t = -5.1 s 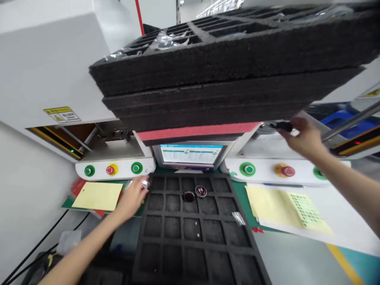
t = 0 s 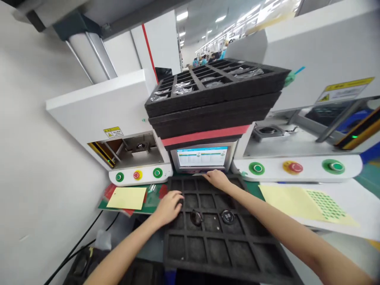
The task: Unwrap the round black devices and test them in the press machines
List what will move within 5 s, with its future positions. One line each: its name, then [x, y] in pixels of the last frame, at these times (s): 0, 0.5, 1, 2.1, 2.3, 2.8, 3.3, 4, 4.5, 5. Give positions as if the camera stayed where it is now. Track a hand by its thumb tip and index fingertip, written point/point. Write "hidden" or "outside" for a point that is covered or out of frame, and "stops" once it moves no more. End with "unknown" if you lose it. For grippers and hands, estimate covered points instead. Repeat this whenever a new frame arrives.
round black smartwatch body: [197, 217] [198, 214] [210, 235] outside outside outside outside [198, 253] [200, 262] [199, 261]
left hand: [176, 203]/[182, 199] [197, 228]/[201, 214] [211, 237]/[214, 229] outside outside outside outside/[245, 276] [210, 250]/[207, 243] [207, 256]/[204, 253] [207, 258]/[208, 254]
right hand: [206, 174]/[209, 171] [202, 176]/[206, 171] [245, 253]/[246, 258] outside outside outside outside outside [333, 235]/[351, 233] unknown

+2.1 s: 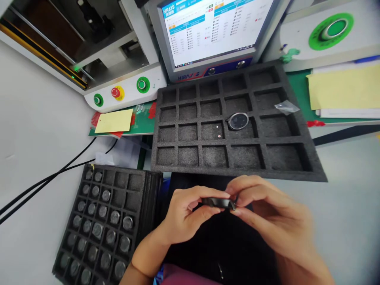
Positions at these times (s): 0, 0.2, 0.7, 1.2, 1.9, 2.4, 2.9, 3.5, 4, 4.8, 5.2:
round black smartwatch body: [218, 203] [218, 201] [223, 196] [219, 180] [183, 155] [185, 164] [181, 164] [187, 166] [185, 168] [214, 164] [213, 167]
clear plastic film: [287, 107] [287, 107] [287, 107] [287, 107] [287, 107] [287, 107] [287, 107] [287, 107] [284, 101] [237, 177] [232, 174]
left hand: [219, 210]/[228, 195] [222, 207]/[231, 193] [222, 198]/[235, 185] [224, 184]/[234, 170] [189, 149]/[188, 144] [186, 157]/[184, 157] [185, 159]/[189, 157] [191, 160]/[194, 161] [188, 164]/[192, 163] [242, 177]/[224, 158] [240, 181]/[223, 160]
right hand: [229, 205]/[235, 211] [232, 203]/[240, 208] [238, 193]/[240, 199] [239, 178]/[243, 181] [324, 185]/[320, 187] outside unknown

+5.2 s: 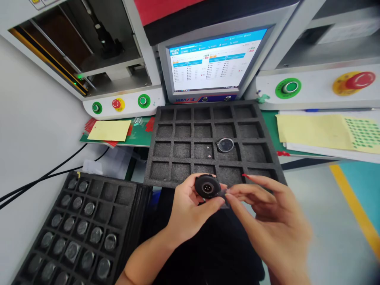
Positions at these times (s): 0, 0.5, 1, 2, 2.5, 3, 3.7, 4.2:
round black smartwatch body: [207, 187] [215, 186] [214, 184] [219, 189] [161, 112] [164, 117] stops
clear plastic film: [223, 195] [219, 186] [215, 184] [219, 187] [162, 111] [164, 116] stops
left hand: [230, 201]/[215, 181] [221, 190]/[226, 180] [218, 182]/[224, 182] [221, 185]/[231, 185] [162, 118]/[163, 112] [159, 120]/[168, 118] [227, 148]/[231, 135] [234, 146]/[235, 151]
right hand: [231, 193]/[250, 178] [223, 186]/[246, 179] [222, 185]/[245, 173] [221, 182]/[231, 171] [257, 182]/[268, 173] [273, 188]/[288, 180] [282, 205]/[294, 196] [285, 204]/[305, 199]

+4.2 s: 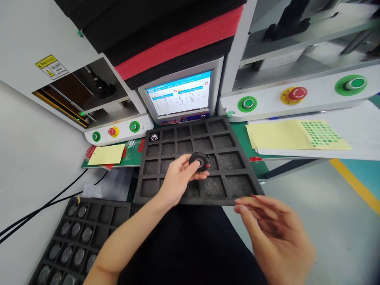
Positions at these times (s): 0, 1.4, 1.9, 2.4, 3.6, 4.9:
round black smartwatch body: [199, 162] [165, 199] [55, 151] [34, 151] outside [64, 151]
left hand: [200, 160]/[204, 164] [170, 204]/[177, 199] [44, 153]/[84, 146] [23, 147]/[57, 147] outside [60, 140]/[90, 144]
right hand: [240, 206]/[254, 199] [189, 206]/[197, 203] unknown

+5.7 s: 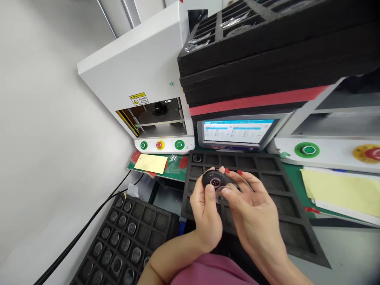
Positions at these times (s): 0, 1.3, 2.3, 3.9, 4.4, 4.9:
round black smartwatch body: [214, 181] [220, 181] [220, 187] [215, 164] stops
round black smartwatch body: [128, 206] [128, 206] [128, 206] [128, 206] [130, 211] [164, 208]
clear plastic film: [221, 191] [221, 183] [221, 187] hidden hidden hidden
left hand: [211, 182]/[217, 171] [222, 184]/[222, 174] [234, 198]/[228, 176] [188, 189]/[189, 180] [131, 205]/[129, 204] [153, 204]/[166, 200]
right hand: [225, 185]/[241, 175] [226, 182]/[249, 172] [227, 189]/[248, 169] unknown

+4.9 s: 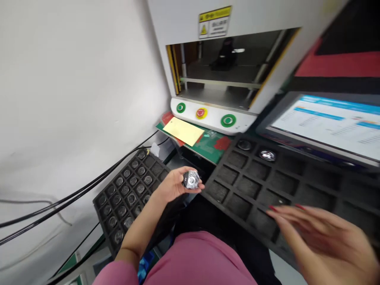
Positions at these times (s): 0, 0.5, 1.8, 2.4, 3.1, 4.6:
round black smartwatch body: [191, 180] [345, 248] [247, 175] [253, 170] stops
round black smartwatch body: [141, 154] [141, 154] [141, 154] [142, 158] [219, 191] [341, 226]
clear plastic film: [192, 180] [266, 222] outside stops
clear plastic film: hidden hidden hidden hidden [222, 194] outside
left hand: [185, 173]/[194, 172] [297, 221]/[289, 215] [260, 176]/[255, 175] [147, 155]/[143, 154] [209, 185]/[219, 189] [346, 221]/[313, 218]

